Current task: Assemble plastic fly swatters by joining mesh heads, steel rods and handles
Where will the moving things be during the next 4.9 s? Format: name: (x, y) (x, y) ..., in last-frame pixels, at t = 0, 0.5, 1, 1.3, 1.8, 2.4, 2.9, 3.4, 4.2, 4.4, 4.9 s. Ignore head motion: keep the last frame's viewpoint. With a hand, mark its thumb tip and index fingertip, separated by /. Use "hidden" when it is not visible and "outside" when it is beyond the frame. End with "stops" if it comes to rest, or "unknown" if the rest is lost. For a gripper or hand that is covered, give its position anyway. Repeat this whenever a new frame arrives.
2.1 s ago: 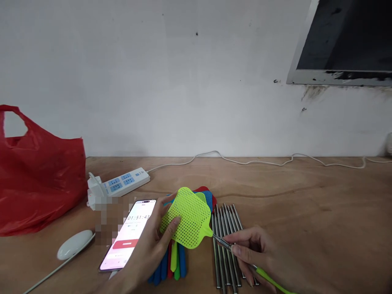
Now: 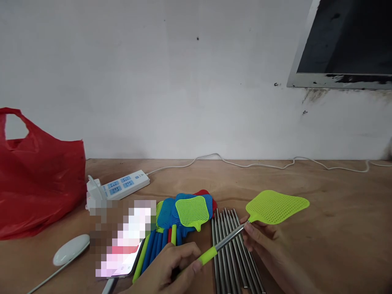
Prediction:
lime fly swatter with steel shaft: (251, 219) (244, 240) (244, 238) (246, 240) (254, 219) (243, 231) (245, 234) (235, 228) (236, 237) stops
right hand: (245, 225)/(240, 225) (235, 246)/(232, 247) (236, 241)/(230, 242) (233, 247)/(228, 250) (243, 224)/(242, 227) (231, 236)/(226, 238) (235, 232)/(229, 235) unknown

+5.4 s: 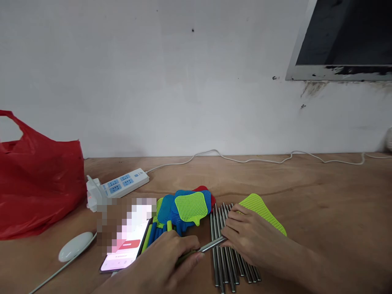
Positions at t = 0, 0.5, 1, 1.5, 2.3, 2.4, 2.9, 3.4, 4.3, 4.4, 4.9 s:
lime fly swatter with steel shaft: (236, 234) (239, 230) (240, 226) (237, 221) (218, 209) (220, 210) (227, 215) (241, 194) (253, 203) (256, 205) (256, 205)
lime plastic handle: (170, 226) (170, 226) (170, 226) (170, 226) (170, 226) (170, 226) (170, 226) (170, 226) (170, 226) (170, 226) (162, 252)
left hand: (202, 253)/(191, 271) (191, 260)/(184, 276) (188, 260)/(179, 277) (179, 261)/(178, 272) (196, 243)/(196, 252) (200, 238)/(198, 251) (209, 240)/(205, 262) (199, 237)/(199, 246) (174, 224)/(160, 244) (175, 226)/(161, 246) (170, 232)/(160, 250)
right hand: (220, 242)/(228, 242) (226, 234)/(237, 242) (241, 237)/(229, 207) (251, 200)/(242, 199) (254, 194)/(240, 197) (247, 207)/(233, 205) (222, 217)/(217, 219) (238, 196)/(237, 205) (240, 210)/(248, 219) (237, 215)/(244, 223) (240, 218)/(243, 226)

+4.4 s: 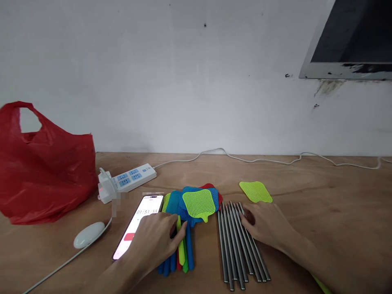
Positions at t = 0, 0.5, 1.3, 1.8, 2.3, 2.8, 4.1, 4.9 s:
lime mesh swatter head: (199, 203) (199, 203) (199, 203) (199, 203) (199, 203) (199, 203) (199, 203) (201, 211)
steel rod: (255, 243) (258, 241) (274, 242) (253, 218) (249, 220) (241, 228) (271, 229) (261, 239)
lime plastic handle: (181, 245) (176, 243) (190, 252) (195, 253) (196, 253) (196, 258) (255, 262) (297, 275)
left hand: (184, 221)/(169, 239) (178, 226)/(169, 243) (199, 240)/(187, 254) (204, 247)/(194, 261) (205, 248)/(196, 261) (206, 254)/(197, 263) (200, 241)/(206, 233) (195, 229)/(199, 212)
right hand: (245, 213)/(251, 222) (248, 217)/(251, 225) (248, 207)/(259, 216) (249, 199)/(244, 206) (249, 203)/(242, 207) (243, 213)/(235, 218) (253, 200)/(247, 211) (237, 216)/(234, 236)

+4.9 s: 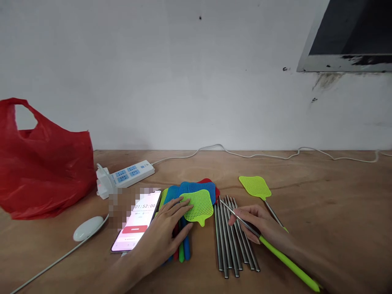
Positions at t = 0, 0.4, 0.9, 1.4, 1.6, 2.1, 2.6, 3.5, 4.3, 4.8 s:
lime mesh swatter head: (197, 206) (199, 211) (197, 216) (193, 217) (189, 224) (189, 225) (189, 211) (266, 192) (260, 199) (271, 194)
steel rod: (246, 225) (242, 240) (243, 244) (241, 243) (241, 248) (242, 252) (244, 243) (227, 220) (222, 231) (219, 222)
lime plastic handle: (288, 263) (296, 271) (299, 269) (299, 271) (299, 275) (296, 279) (294, 274) (198, 247) (187, 268) (183, 248)
left hand: (191, 223)/(195, 206) (195, 228)/(200, 220) (199, 237)/(200, 229) (197, 238)/(196, 233) (196, 243)/(196, 243) (189, 254)/(197, 240) (181, 209)/(182, 193) (194, 217)/(196, 227) (220, 243)/(203, 266) (209, 236)/(194, 262)
right hand: (232, 209)/(229, 228) (229, 233)/(219, 233) (234, 241)/(224, 239) (232, 241)/(224, 241) (232, 247)/(221, 248) (230, 252)/(221, 246) (231, 242)/(220, 237) (241, 203)/(236, 207) (238, 212)/(234, 214) (240, 204)/(237, 207)

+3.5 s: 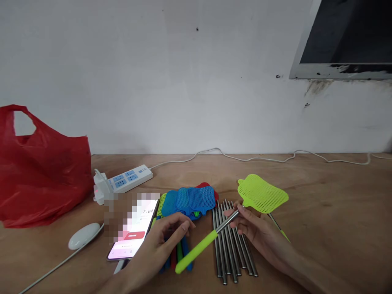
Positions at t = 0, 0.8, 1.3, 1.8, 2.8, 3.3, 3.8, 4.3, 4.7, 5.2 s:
lime mesh swatter head: (262, 194) (257, 202) (267, 196) (252, 196) (248, 220) (259, 220) (265, 212) (263, 226) (280, 222) (280, 219)
steel rod: (225, 224) (220, 234) (218, 226) (213, 223) (209, 236) (210, 245) (213, 238) (213, 242) (217, 248) (214, 247)
lime plastic handle: (197, 252) (186, 273) (182, 253) (177, 250) (173, 250) (173, 251) (173, 252) (174, 253) (177, 256) (171, 256)
left hand: (192, 221)/(195, 231) (218, 247)/(202, 271) (207, 240)/(192, 267) (201, 237)/(189, 260) (197, 244)/(185, 260) (202, 250)/(191, 268) (197, 244)/(184, 264) (190, 254)/(184, 265) (195, 256)/(187, 270) (188, 256)/(179, 273)
right hand: (238, 206)/(234, 210) (235, 215)/(232, 217) (238, 207)/(235, 211) (229, 244)/(224, 255) (221, 233)/(227, 232) (220, 240)/(228, 241) (230, 229)/(243, 241) (242, 238)/(245, 231) (233, 242)/(244, 240) (236, 238)/(248, 241)

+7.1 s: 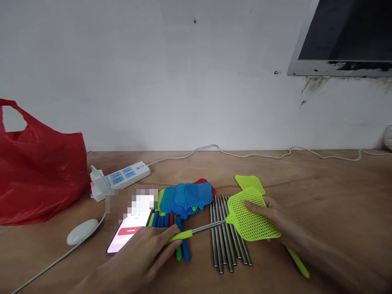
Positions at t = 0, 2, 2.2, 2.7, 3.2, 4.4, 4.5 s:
lime mesh swatter head: (252, 215) (236, 186) (235, 190) stops
steel rod: (206, 227) (254, 226) (249, 216) stops
lime plastic handle: (175, 238) (272, 262) (267, 255) stops
steel rod: (244, 245) (244, 245) (244, 245) (244, 245) (244, 245) (243, 228) (247, 231)
green plastic handle: (178, 249) (178, 249) (178, 249) (178, 249) (178, 249) (178, 240) (179, 240)
blue plastic handle: (184, 243) (184, 243) (184, 243) (184, 243) (184, 243) (189, 226) (188, 225)
right hand: (241, 200)/(242, 207) (242, 203)/(248, 211) (247, 206)/(252, 213) (240, 223)/(236, 229) (239, 228)/(237, 230) (244, 239)/(237, 224) (245, 237)/(241, 228)

